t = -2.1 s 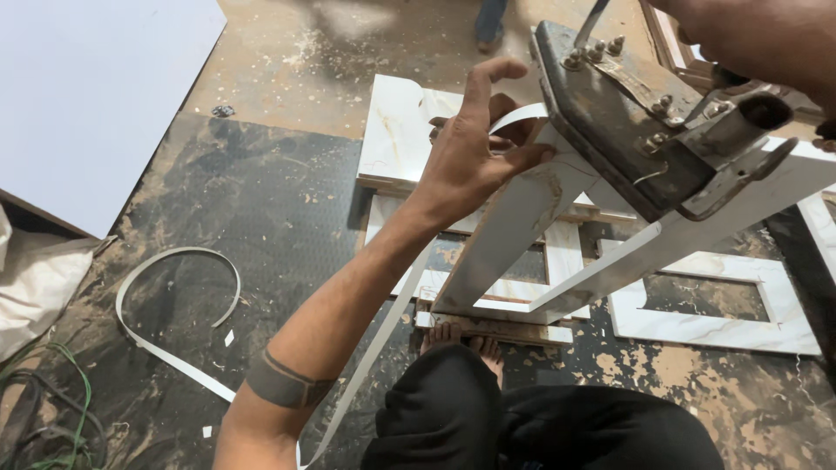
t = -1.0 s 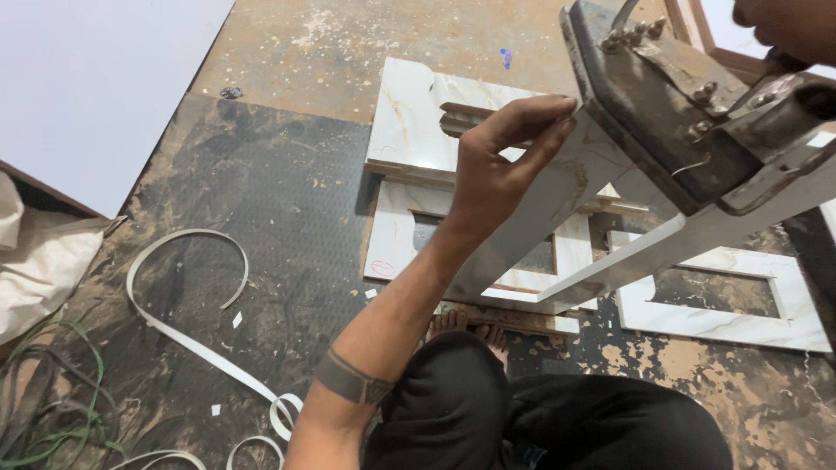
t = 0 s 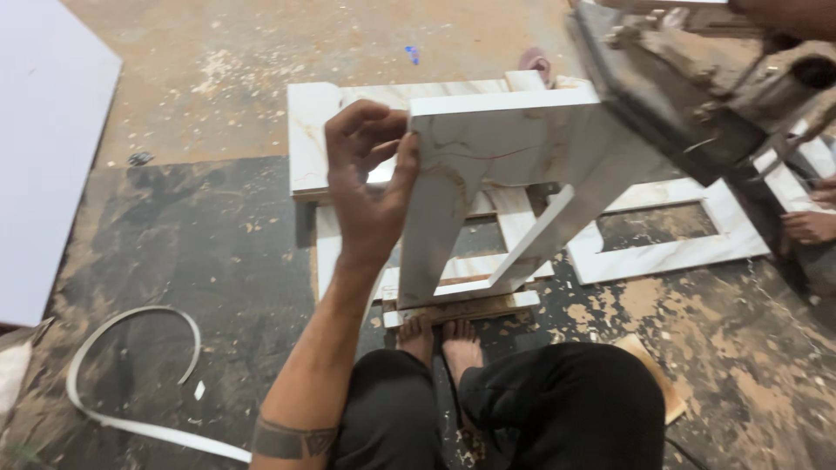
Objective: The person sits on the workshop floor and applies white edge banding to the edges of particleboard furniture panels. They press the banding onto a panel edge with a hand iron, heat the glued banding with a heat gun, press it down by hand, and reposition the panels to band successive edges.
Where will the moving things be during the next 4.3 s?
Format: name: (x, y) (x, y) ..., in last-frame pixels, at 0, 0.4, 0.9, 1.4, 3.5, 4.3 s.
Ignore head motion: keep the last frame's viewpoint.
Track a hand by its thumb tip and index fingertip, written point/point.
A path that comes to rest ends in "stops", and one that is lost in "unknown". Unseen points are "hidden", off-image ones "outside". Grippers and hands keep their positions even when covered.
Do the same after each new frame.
metal hand iron with black handle: (686, 85) (778, 76) (467, 78) (739, 86) (657, 374) (652, 362)
white marble-pattern panel with cutout: (516, 183) (529, 183) (505, 207) (510, 181) hidden (523, 197)
long white edge banding strip: (425, 106) (432, 110) (375, 277) (422, 115) hidden (362, 309)
left hand: (412, 139)/(378, 110) (420, 141)/(406, 128) (394, 145)/(367, 139) (412, 146)/(379, 136) unknown
right hand: (683, 3)/outside outside outside outside (647, 337)/(653, 321) (433, 111)/(413, 36)

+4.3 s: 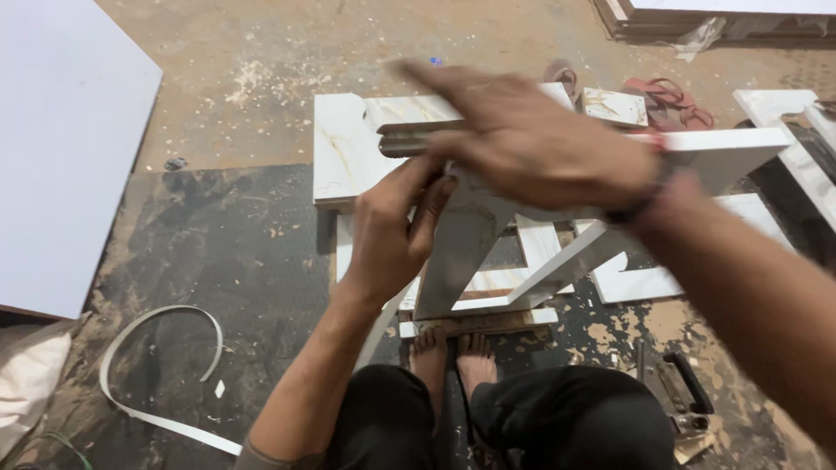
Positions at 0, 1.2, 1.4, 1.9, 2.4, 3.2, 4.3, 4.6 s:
white marble-pattern panel with cutout: (542, 225) (556, 212) (542, 216) (551, 215) (532, 203) (516, 285) (495, 295) (497, 292)
long white edge banding strip: (379, 329) (450, 157) (444, 156) (408, 313) (433, 141) (480, 284) (351, 298) (367, 287)
left hand: (437, 184)/(435, 160) (439, 181)/(437, 159) (427, 186)/(425, 165) (428, 185)/(431, 165) (436, 261)/(420, 223) (431, 287)/(429, 275) (326, 303)/(329, 290) (336, 300)/(343, 274)
right hand: (454, 141)/(437, 66) (697, 63)/(650, 85) (544, 109)/(533, 46) (565, 186)/(549, 82) (581, 204)/(586, 124) (625, 272)/(626, 242) unknown

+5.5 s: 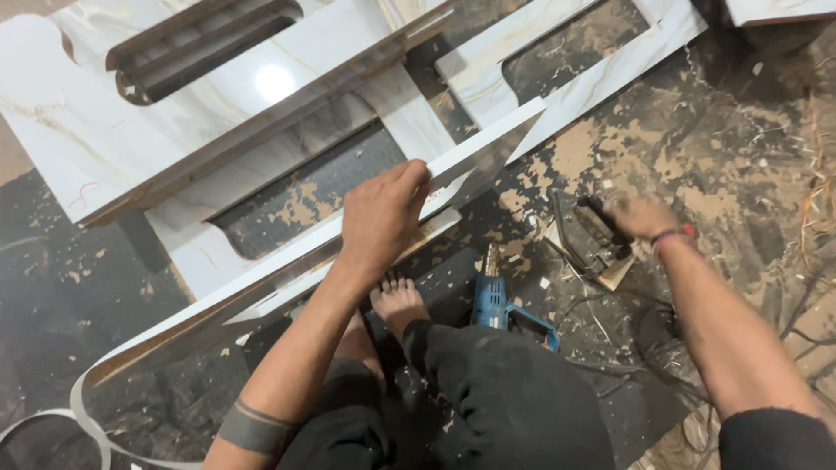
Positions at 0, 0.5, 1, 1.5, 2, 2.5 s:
metal hand iron with black handle: (588, 235) (593, 224) (580, 101) (499, 137) (580, 85) (450, 153)
white marble-pattern panel with cutout: (327, 258) (321, 266) (326, 261) (315, 275) (311, 264) (286, 287)
long white edge banding strip: (287, 255) (278, 263) (277, 264) (268, 283) (261, 278) (237, 291)
left hand: (429, 185)/(420, 182) (432, 189)/(427, 185) (434, 188)/(428, 182) (430, 196)/(422, 192) (414, 193)/(407, 189) (388, 209)/(378, 204)
right hand: (591, 202)/(607, 201) (603, 180)/(606, 187) (585, 48)/(594, 43) (485, 94)/(507, 84) (582, 25)/(601, 29) (432, 105)/(465, 101)

